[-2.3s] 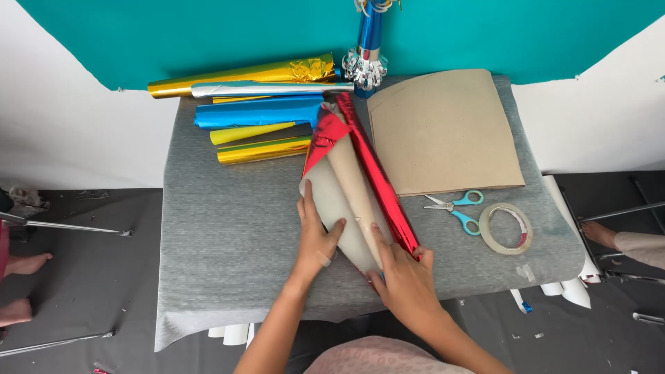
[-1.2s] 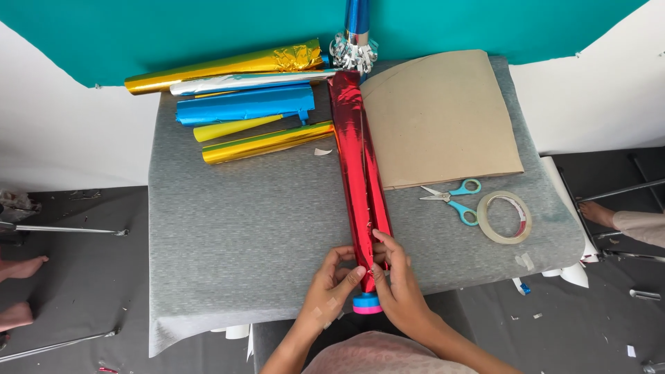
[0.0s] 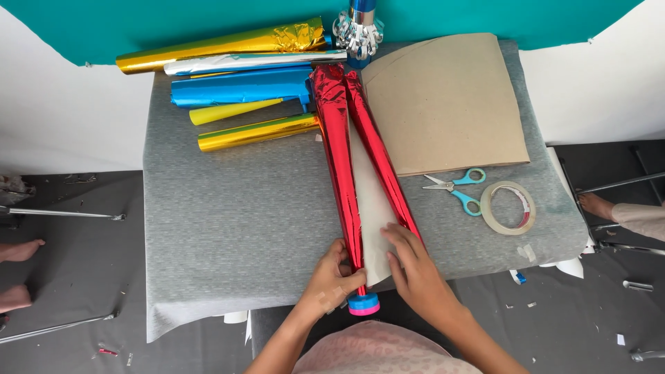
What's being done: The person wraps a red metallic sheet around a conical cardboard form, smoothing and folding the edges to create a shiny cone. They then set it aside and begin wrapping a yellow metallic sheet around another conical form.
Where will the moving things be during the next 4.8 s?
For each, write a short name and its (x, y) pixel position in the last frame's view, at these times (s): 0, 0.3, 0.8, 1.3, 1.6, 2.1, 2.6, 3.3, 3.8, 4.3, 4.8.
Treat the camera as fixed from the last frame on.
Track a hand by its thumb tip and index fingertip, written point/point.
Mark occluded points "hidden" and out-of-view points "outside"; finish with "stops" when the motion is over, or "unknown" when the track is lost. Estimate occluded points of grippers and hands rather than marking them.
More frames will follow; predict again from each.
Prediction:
red foil-wrapped cardboard cone with blue and pink mouthpiece: (348, 177) (351, 180) (358, 169) (293, 121) (259, 115) (275, 125) (269, 141) (266, 135) (271, 139) (274, 135) (286, 101)
left hand: (364, 272)/(363, 249) (368, 272)/(365, 249) (387, 264)/(377, 248) (395, 225)/(378, 208) (381, 199)/(338, 169) (371, 192)/(351, 176) (365, 190)/(351, 179) (362, 195)/(354, 183) (364, 202)/(354, 195) (352, 194)/(337, 170) (352, 164)/(342, 150)
right hand: (390, 256)/(381, 233) (365, 292)/(377, 289) (379, 291)/(396, 281) (392, 246)/(403, 234) (378, 214)/(381, 204) (375, 218)/(381, 204) (377, 215)/(377, 200) (376, 222)/(379, 207) (371, 225)/(379, 207) (371, 227)/(376, 211) (370, 200)/(374, 185)

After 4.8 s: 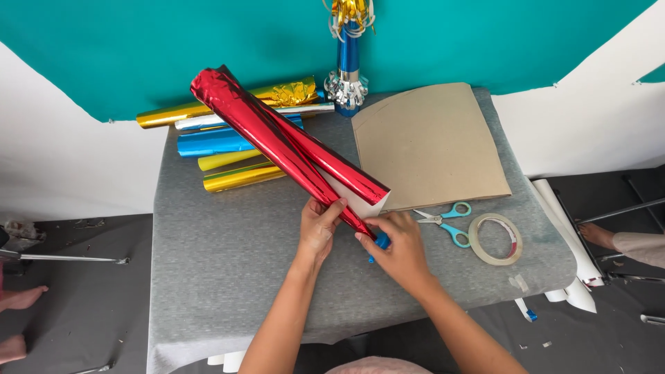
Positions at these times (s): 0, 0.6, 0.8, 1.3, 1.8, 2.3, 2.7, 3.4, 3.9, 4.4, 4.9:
red foil-wrapped cardboard cone with blue and pink mouthpiece: (283, 149) (305, 158) (304, 157) (300, 159) (298, 162) (299, 152) (266, 159) (280, 154) (267, 109) (251, 137) (258, 114)
left hand: (344, 202)/(335, 190) (354, 211)/(347, 199) (355, 212)/(348, 200) (354, 214)/(343, 206) (352, 210)/(337, 201) (316, 197)/(327, 195) (322, 199)/(329, 192) (321, 205)/(323, 190) (319, 166)/(309, 153) (327, 172)/(311, 159) (326, 174)/(315, 156)
right hand: (361, 235)/(364, 221) (403, 172)/(396, 177) (416, 165)/(413, 161) (385, 172)/(371, 153) (382, 185)/(383, 174) (393, 195)/(369, 183) (337, 269)/(345, 254) (341, 242)/(347, 239) (339, 195)/(351, 173) (348, 194)/(346, 184) (341, 207)/(346, 192)

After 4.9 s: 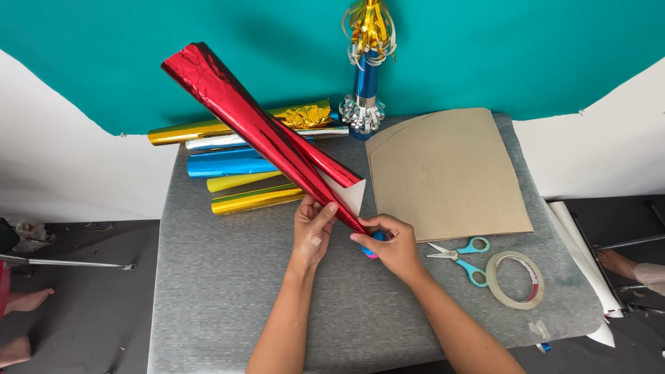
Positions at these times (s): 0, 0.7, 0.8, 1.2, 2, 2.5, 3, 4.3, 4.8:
red foil-wrapped cardboard cone with blue and pink mouthpiece: (268, 140) (299, 145) (299, 145) (307, 145) (337, 149) (289, 149) (298, 147) (364, 154) (289, 149)
left hand: (337, 203)/(326, 182) (356, 216)/(345, 195) (356, 214)/(343, 193) (360, 216)/(347, 189) (372, 225)/(362, 200) (356, 214)/(344, 198) (349, 211)/(345, 195) (387, 249)/(382, 219) (361, 220)/(342, 198)
right hand: (351, 239)/(357, 223) (368, 167)/(363, 160) (382, 162)/(378, 153) (369, 172)/(356, 166) (359, 159)/(358, 167) (340, 245)/(371, 207) (348, 237)/(364, 216) (349, 157)/(359, 124) (357, 241)/(365, 226)

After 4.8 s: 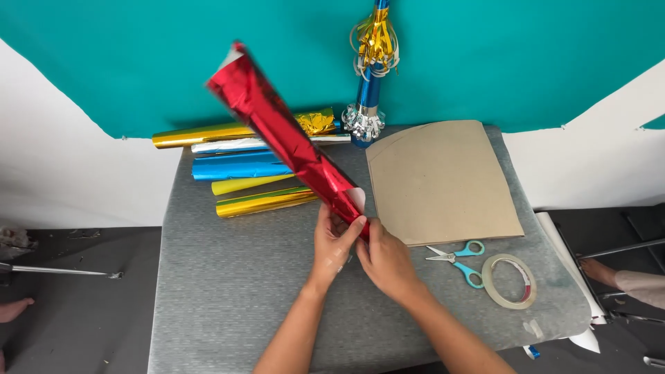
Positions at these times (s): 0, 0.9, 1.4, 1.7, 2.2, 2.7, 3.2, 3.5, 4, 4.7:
red foil-wrapped cardboard cone with blue and pink mouthpiece: (296, 151) (297, 174) (291, 169) (290, 181) (319, 191) (345, 193) (350, 198) (348, 198) (344, 201) (372, 192)
left hand: (364, 219)/(346, 198) (315, 216)/(332, 209) (313, 204)/(333, 201) (308, 208)/(319, 196) (327, 220)/(337, 212) (341, 230)/(360, 243) (362, 218)/(365, 213) (357, 213)/(360, 213) (346, 211)/(361, 227) (353, 240)/(388, 227)
right hand: (360, 240)/(367, 226) (332, 263)/(332, 270) (341, 259)/(355, 264) (336, 266)/(333, 266) (372, 208)/(353, 214) (347, 205)/(331, 206) (350, 212)/(345, 204) (350, 198)/(337, 187) (332, 194)/(327, 183) (361, 196)/(355, 178)

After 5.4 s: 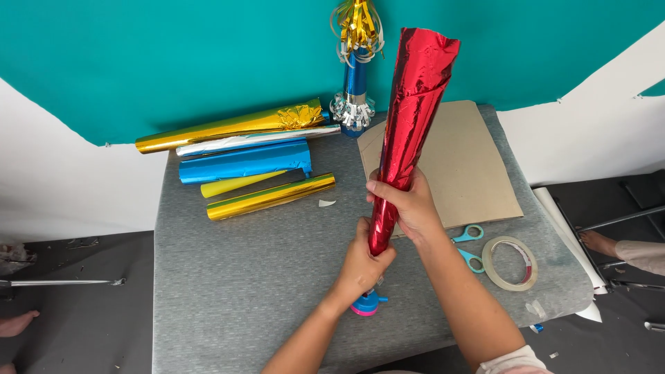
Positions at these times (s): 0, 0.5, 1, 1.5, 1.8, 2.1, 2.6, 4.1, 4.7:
red foil-wrapped cardboard cone with blue and pink mouthpiece: (399, 161) (449, 138) (453, 134) (442, 134) (446, 135) (446, 134) (377, 151) (352, 168) (359, 166)
left hand: (391, 246)/(381, 233) (400, 289)/(405, 268) (412, 262)/(405, 255) (396, 238)/(399, 264) (400, 246)/(400, 260) (403, 245)/(404, 250) (389, 203)/(374, 192) (358, 202)/(356, 211) (367, 207)/(360, 211)
right hand: (366, 185)/(379, 165) (418, 151)/(424, 123) (418, 145)/(431, 122) (467, 148)/(426, 130) (424, 167)/(419, 122) (419, 166)/(417, 156) (352, 187)/(354, 175) (358, 183)/(359, 188) (353, 187)/(373, 194)

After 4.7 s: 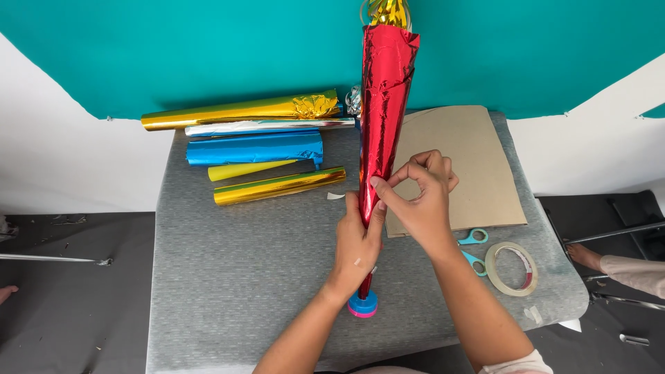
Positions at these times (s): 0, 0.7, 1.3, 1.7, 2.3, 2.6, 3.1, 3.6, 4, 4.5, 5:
red foil-wrapped cardboard cone with blue and pink mouthpiece: (378, 161) (389, 164) (393, 175) (445, 162) (398, 152) (397, 159) (401, 181) (406, 187) (400, 195) (391, 215) (391, 217)
left hand: (383, 203)/(374, 207) (390, 207)/(376, 209) (378, 192)/(391, 201) (416, 235)/(404, 198) (355, 205)/(350, 172) (347, 199)/(347, 175) (349, 201)/(351, 187) (350, 202)/(355, 191) (348, 205)/(353, 197) (345, 208)/(352, 206) (341, 201)/(352, 206)
right hand: (371, 182)/(391, 191) (370, 181)/(408, 140) (385, 179)/(407, 145) (446, 165)/(510, 116) (452, 128)/(454, 115) (446, 152)/(451, 134) (451, 179)/(466, 171) (597, 113)/(519, 107) (507, 172)/(496, 172) (471, 215)/(462, 190) (477, 215)/(459, 193)

